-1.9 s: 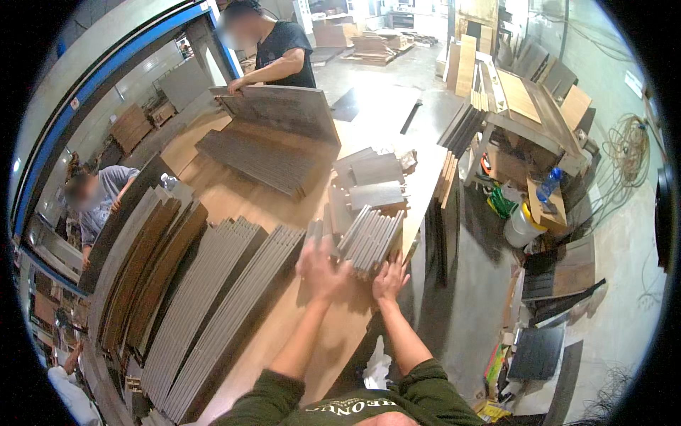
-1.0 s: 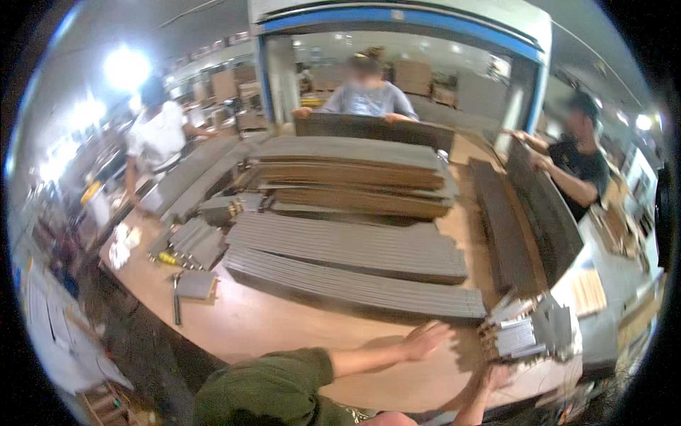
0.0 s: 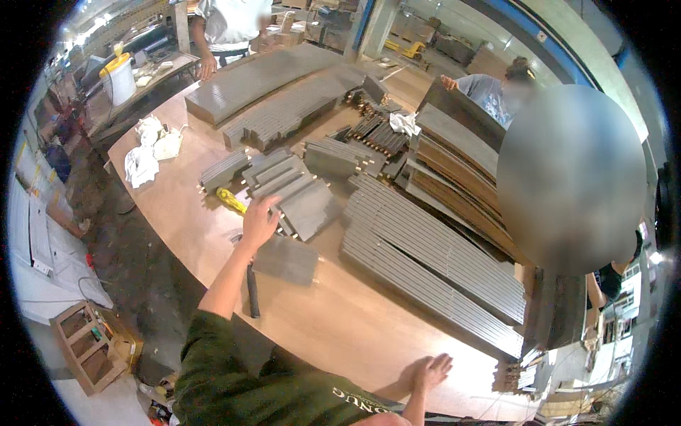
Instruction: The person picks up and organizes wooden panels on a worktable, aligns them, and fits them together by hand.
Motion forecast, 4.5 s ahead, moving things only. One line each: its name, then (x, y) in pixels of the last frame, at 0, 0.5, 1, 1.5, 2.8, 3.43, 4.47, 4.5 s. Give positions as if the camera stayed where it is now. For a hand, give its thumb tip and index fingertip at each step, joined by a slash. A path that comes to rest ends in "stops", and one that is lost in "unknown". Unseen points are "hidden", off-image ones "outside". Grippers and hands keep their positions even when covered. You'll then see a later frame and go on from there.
bunch of small gray doweled panels: (369, 128) (369, 128) (369, 128) (369, 128) (351, 120) (344, 116) (470, 392) (474, 395)
left hand: (277, 213)/(277, 198) (328, 161)/(330, 143) (327, 140)/(324, 136) (360, 138)/(353, 119) (366, 139)/(363, 111) (334, 120)/(353, 100) (446, 390)/(479, 384) (450, 393)/(482, 387)
right hand: (431, 359)/(447, 355) (341, 322)/(356, 301) (326, 309)/(340, 290) (328, 303)/(346, 287) unknown

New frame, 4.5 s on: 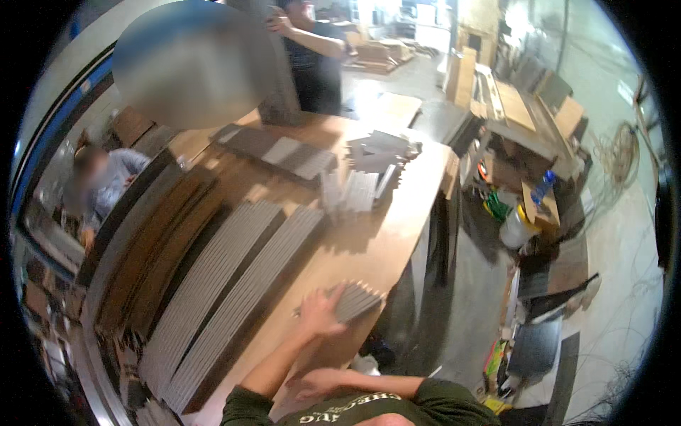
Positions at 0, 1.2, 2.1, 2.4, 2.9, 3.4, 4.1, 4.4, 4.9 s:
bunch of small gray doweled panels: (346, 302) (392, 203) stops
small gray panel with dowels: hidden hidden (258, 407) (244, 409) (239, 320) (267, 262) (302, 248) (331, 248) (316, 231)
long narrow gray grooved rail: hidden (251, 328) (251, 328) (248, 332) (270, 333) (274, 344) (260, 354) (252, 363) (236, 363)
left hand: (341, 326)/(344, 281) (403, 260)/(381, 232) (276, 411)/(272, 407) (260, 414)/(253, 408) (253, 335)/(244, 323) (281, 282)/(274, 271) (307, 267)/(303, 264) (325, 260)/(317, 249) (289, 314)/(281, 305)
right hand: (305, 392)/(297, 386) (416, 196)/(420, 194) (318, 218)/(328, 196) (323, 217)/(334, 198) (334, 269)/(312, 246) (335, 273)/(328, 264) (327, 269)/(324, 255) (348, 258)/(343, 250) (308, 236)/(317, 226)

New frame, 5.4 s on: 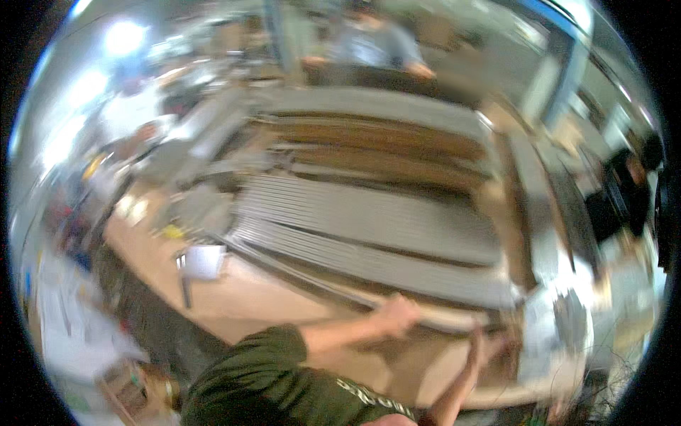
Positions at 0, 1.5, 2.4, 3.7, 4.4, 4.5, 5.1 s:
small gray panel with dowels: (496, 325) (484, 332) hidden (481, 332) (520, 327) (516, 328) (512, 332)
long narrow gray grooved rail: (346, 295) (356, 302) (342, 306) (354, 297) (374, 298) (369, 300) (363, 303)
long thin gray panel: (372, 104) (372, 104) (376, 112) (396, 119) (394, 262) (390, 286) (399, 302)
left hand: (408, 325)/(410, 319) (376, 121)/(374, 122) (280, 114)/(267, 116) (352, 133)/(357, 116) (246, 223)/(249, 217) (245, 245)/(249, 238) (268, 250)/(272, 246)
right hand: (487, 331)/(516, 333) (468, 325)/(497, 337) (467, 312)/(501, 319) (465, 326)/(494, 337) (507, 320)/(545, 312) (507, 324)/(531, 310) (514, 320)/(527, 314)

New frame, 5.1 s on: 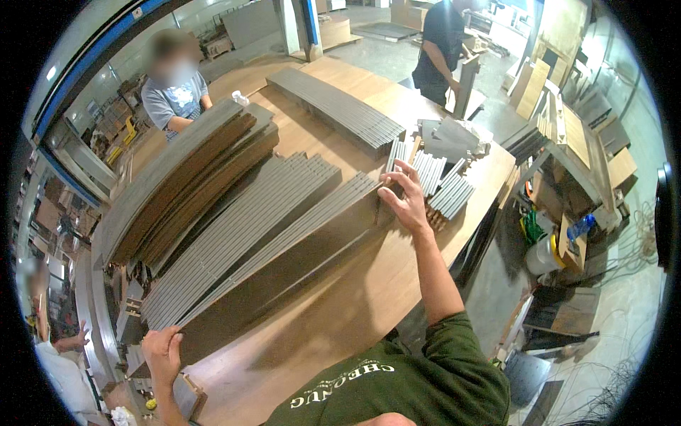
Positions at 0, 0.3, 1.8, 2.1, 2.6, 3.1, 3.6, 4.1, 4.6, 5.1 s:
small gray panel with dowels: (389, 199) (388, 201) (409, 188) (403, 184) (403, 179) (414, 173) (408, 172) (385, 195) stops
long narrow gray grooved rail: (293, 300) (293, 300) (293, 300) (293, 300) (293, 300) (287, 299) (284, 317) stops
long thin gray panel: (282, 277) (287, 273) (261, 285) (258, 293) (254, 296) (254, 298) (251, 311) (250, 313) (246, 312) (244, 312)
small gray panel with dowels: (186, 396) (186, 396) (186, 396) (186, 396) (186, 396) (186, 396) (186, 396) (185, 394) (157, 395) (167, 371)
left hand: (177, 338)/(176, 333) (182, 334)/(181, 329) (224, 314)/(223, 287) (230, 304)/(221, 287) (204, 348)/(188, 349) (217, 351)/(206, 352) (164, 344)/(168, 331) (199, 394)/(179, 381) (151, 412)/(143, 409) (135, 367)/(142, 369)
right hand: (379, 192)/(385, 177) (380, 181)/(384, 180) (405, 170)/(399, 165) (403, 165)/(398, 159) (401, 160)/(398, 153) (412, 155)/(409, 145) (399, 153)/(404, 137) (305, 261)/(301, 233) (289, 280)/(285, 272) (292, 283)/(284, 275)

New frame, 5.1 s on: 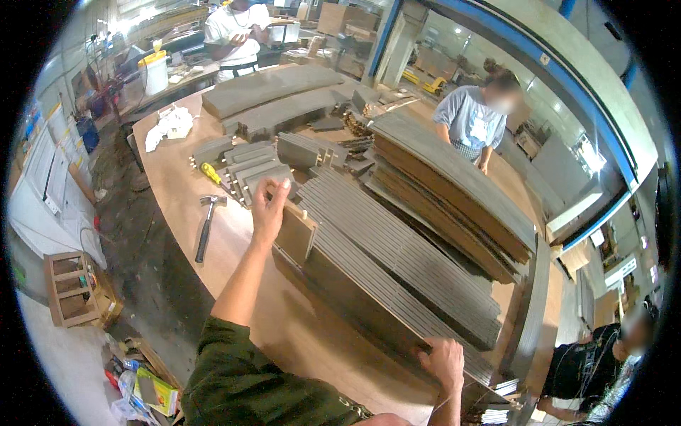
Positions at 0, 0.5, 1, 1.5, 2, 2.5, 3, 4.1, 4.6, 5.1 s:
small gray panel with dowels: (502, 405) (502, 405) (502, 405) (502, 405) (502, 405) (502, 405) (502, 405) (482, 394) (485, 393) (476, 414)
long narrow gray grooved rail: (356, 330) (356, 330) (356, 330) (356, 330) (356, 330) (356, 330) (356, 330) (340, 318) (333, 322) (330, 357)
long thin gray panel: (378, 312) (374, 312) (367, 309) (365, 309) (364, 306) (364, 310) (377, 324) (367, 312) (371, 310) (346, 342)
small gray panel with dowels: (293, 231) (292, 227) (293, 235) (295, 241) (288, 234) (285, 242) (286, 234) (284, 234) (294, 239) (251, 263)
left hand: (283, 181)/(279, 188) (282, 177)/(275, 186) (288, 191)/(283, 197) (285, 197)/(280, 205) (270, 188)/(269, 203) (267, 200)/(265, 212) (272, 201)/(260, 168) (274, 235)/(278, 230) (285, 249)/(283, 237) (261, 270)/(264, 260)
right hand: (419, 354)/(422, 344) (415, 353)/(421, 343) (418, 352)/(422, 342) (421, 353)/(425, 343) (420, 354)/(426, 343) (423, 362)/(425, 349) (417, 346)/(421, 335) (411, 351)/(427, 343) (414, 355)/(431, 347) (404, 377)/(404, 373)

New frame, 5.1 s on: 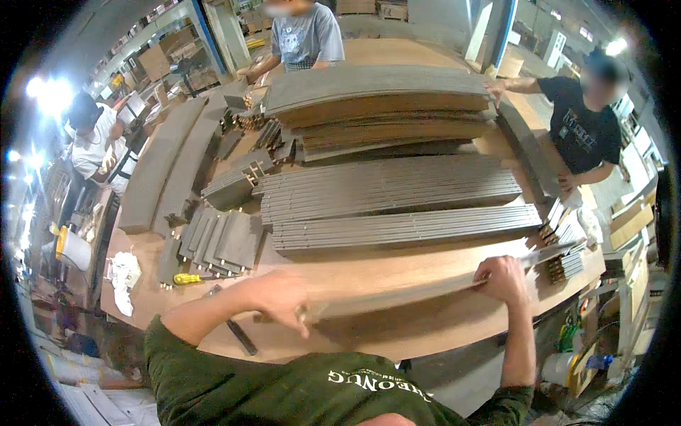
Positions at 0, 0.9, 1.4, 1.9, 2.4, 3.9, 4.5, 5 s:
small gray panel with dowels: (553, 253) (551, 263) (519, 266) (563, 250) stops
long narrow gray grooved rail: (410, 310) (405, 313) (387, 304) (406, 276) stops
long thin gray panel: (415, 295) (412, 304) (397, 282) (391, 241) (386, 239) (405, 247) stops
small gray panel with dowels: (289, 315) (273, 326) (285, 317) hidden hidden hidden hidden (255, 315)
long narrow gray grooved rail: (410, 241) (417, 250) (424, 260) (476, 215) (491, 232) (492, 235) (493, 236) (408, 236)
left hand: (305, 316)/(298, 306) (333, 275)/(328, 265) (340, 289)/(347, 259) (328, 240)/(333, 192) (327, 249)/(352, 191) (317, 307)/(312, 257) (330, 296)/(310, 258) (372, 287)/(354, 253)
right hand: (483, 280)/(481, 278) (456, 307)/(461, 300) (456, 285)/(456, 283) (437, 277)/(450, 261) (430, 275)/(446, 256) (574, 205)/(569, 203) (577, 211)/(576, 208) (518, 233)/(524, 227)

